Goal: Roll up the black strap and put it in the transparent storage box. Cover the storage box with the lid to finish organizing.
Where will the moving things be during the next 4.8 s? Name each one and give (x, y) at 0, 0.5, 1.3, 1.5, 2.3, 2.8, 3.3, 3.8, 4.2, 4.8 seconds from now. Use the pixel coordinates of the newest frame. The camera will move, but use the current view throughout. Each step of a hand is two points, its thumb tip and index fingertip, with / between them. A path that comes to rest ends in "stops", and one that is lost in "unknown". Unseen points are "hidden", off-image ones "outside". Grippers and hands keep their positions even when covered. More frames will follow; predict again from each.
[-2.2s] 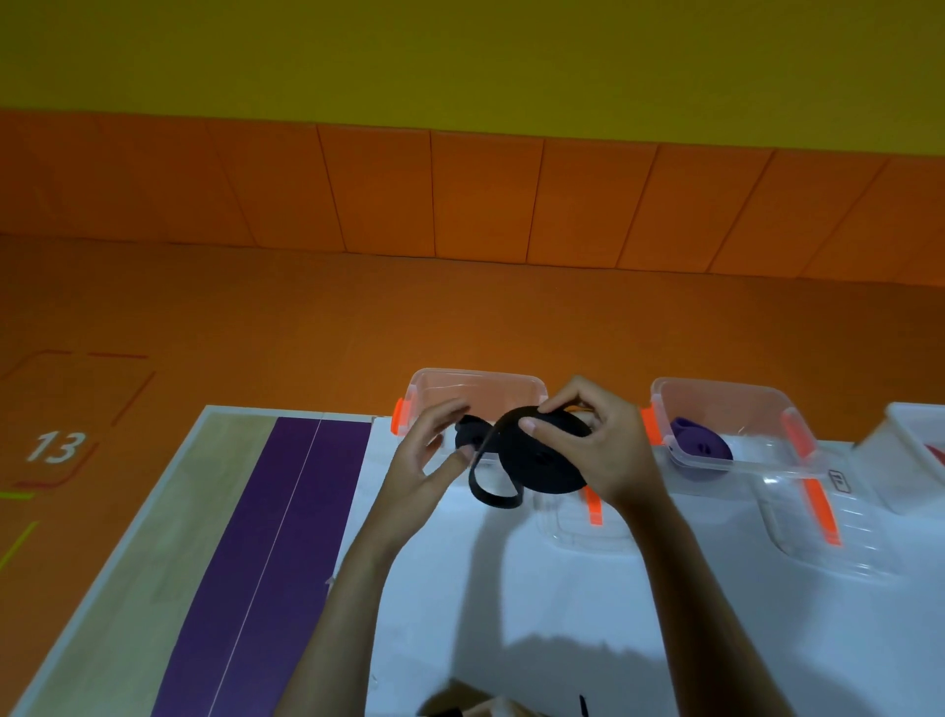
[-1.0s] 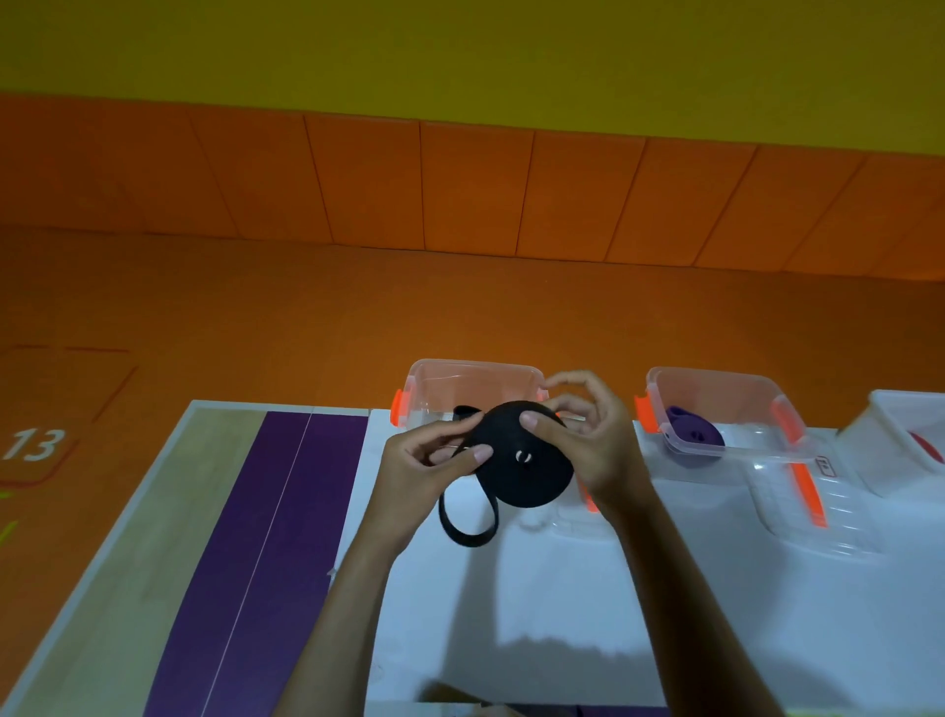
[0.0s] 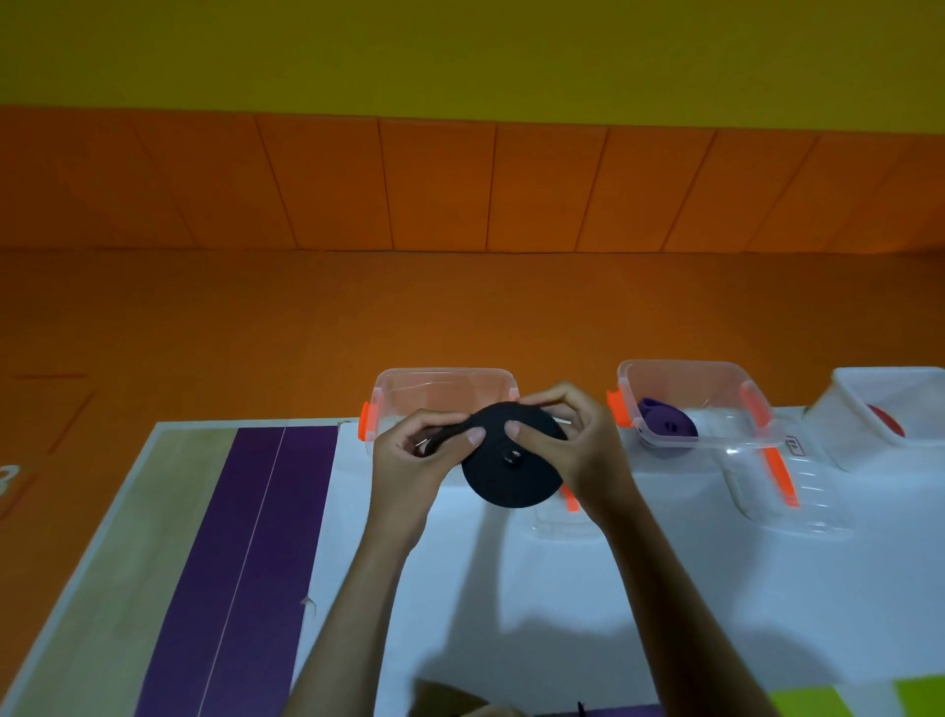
black rolled strap: (512, 455) (526, 477) (453, 414) (450, 421) (450, 431) stops
clear lid with orange handle: (569, 503) (569, 503) (569, 503) (569, 503) (569, 503) (559, 417) (572, 454) (598, 527) (501, 412) (450, 389)
left hand: (478, 432)/(466, 414) (492, 447)/(460, 440) (431, 395)/(418, 394) (429, 405)/(418, 405) (433, 411)/(422, 408) (428, 454)/(424, 449) (433, 490)/(420, 444) (427, 502)/(423, 447) (375, 466)/(379, 438) (385, 410)/(380, 389)
right hand: (508, 423)/(525, 402) (538, 448)/(565, 445) (468, 397)/(478, 397) (465, 411)/(472, 406) (469, 412)/(469, 404) (554, 458)/(566, 442) (565, 497)/(589, 470) (588, 561)/(609, 552) (529, 464)/(537, 434) (462, 415)/(453, 398)

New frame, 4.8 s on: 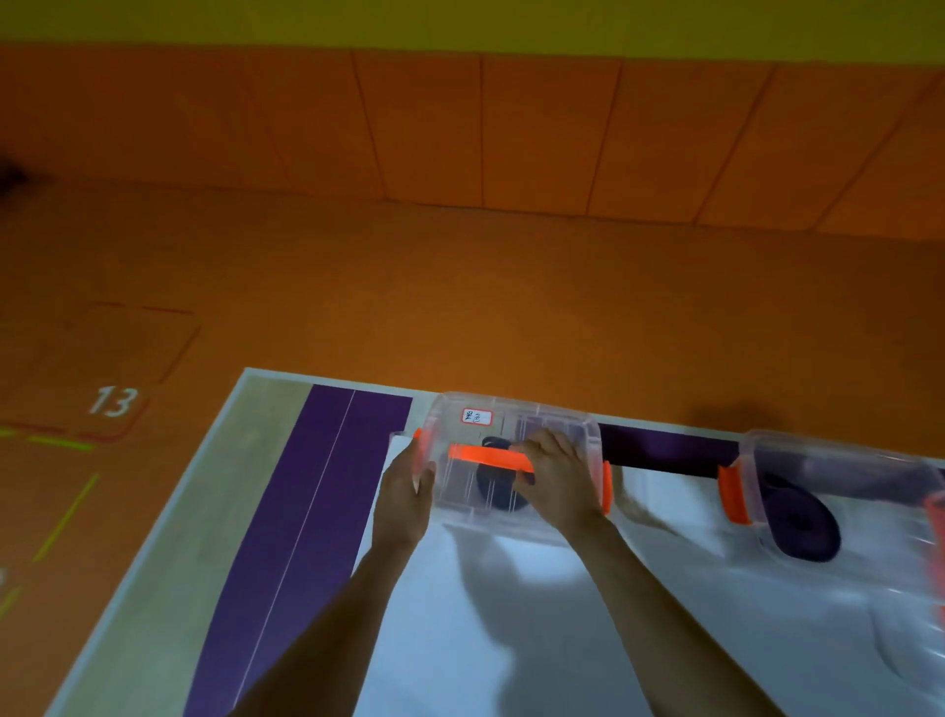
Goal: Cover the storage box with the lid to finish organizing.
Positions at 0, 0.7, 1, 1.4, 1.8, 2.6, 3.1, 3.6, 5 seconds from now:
clear lid with orange handle: (916, 636) (916, 636) (916, 636) (916, 636) (916, 636) outside outside outside (826, 510)
left hand: (433, 458)/(431, 428) (434, 449)/(423, 442) (431, 449)/(426, 444) (479, 529)/(476, 491) (638, 599)/(636, 554) (806, 625)/(826, 557) (813, 635)/(830, 561) (803, 633)/(821, 562) (754, 492)/(702, 477)
right hand: (523, 474)/(515, 448) (590, 475)/(606, 458) (590, 474)/(602, 448) (647, 567)/(650, 546) (779, 658)/(773, 631) outside outside outside (932, 505)/(913, 521)

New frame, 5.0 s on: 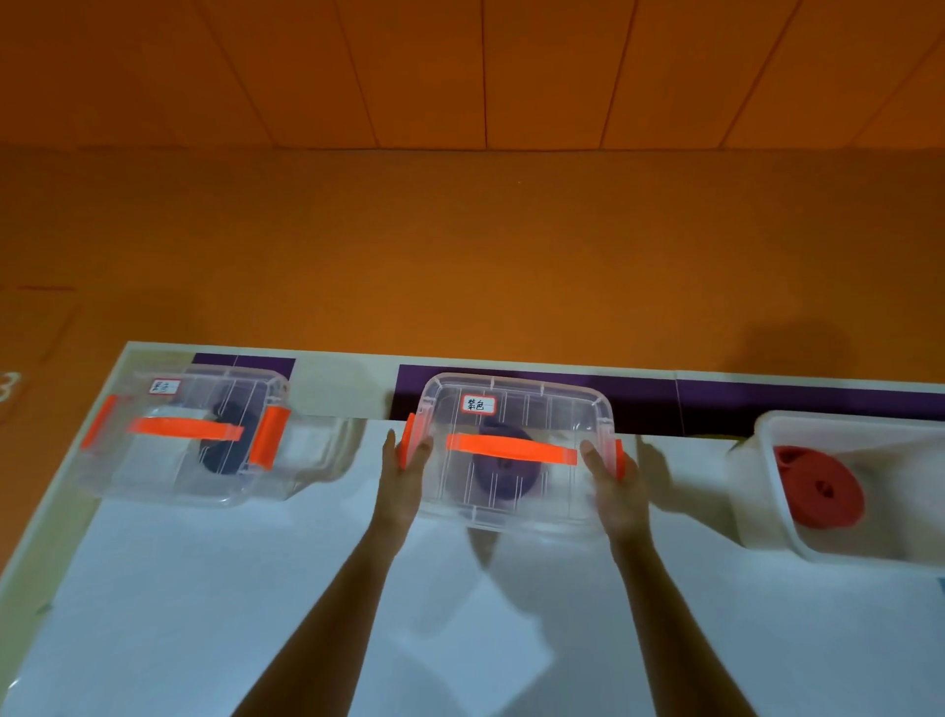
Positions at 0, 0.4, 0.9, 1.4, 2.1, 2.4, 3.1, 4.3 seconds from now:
blue lid with orange handle: outside outside outside outside outside outside outside (860, 485)
left hand: (428, 439)/(403, 427) (422, 439)/(416, 434) (427, 433)/(411, 412) (437, 440)/(420, 418) (659, 599)/(670, 544) (800, 601)/(804, 542) (832, 610)/(888, 556) (784, 478)/(762, 487)
right hand: (579, 439)/(592, 453) (604, 435)/(604, 434) (603, 436)/(607, 433) (599, 454)/(614, 433) (833, 675)/(825, 641) outside outside outside

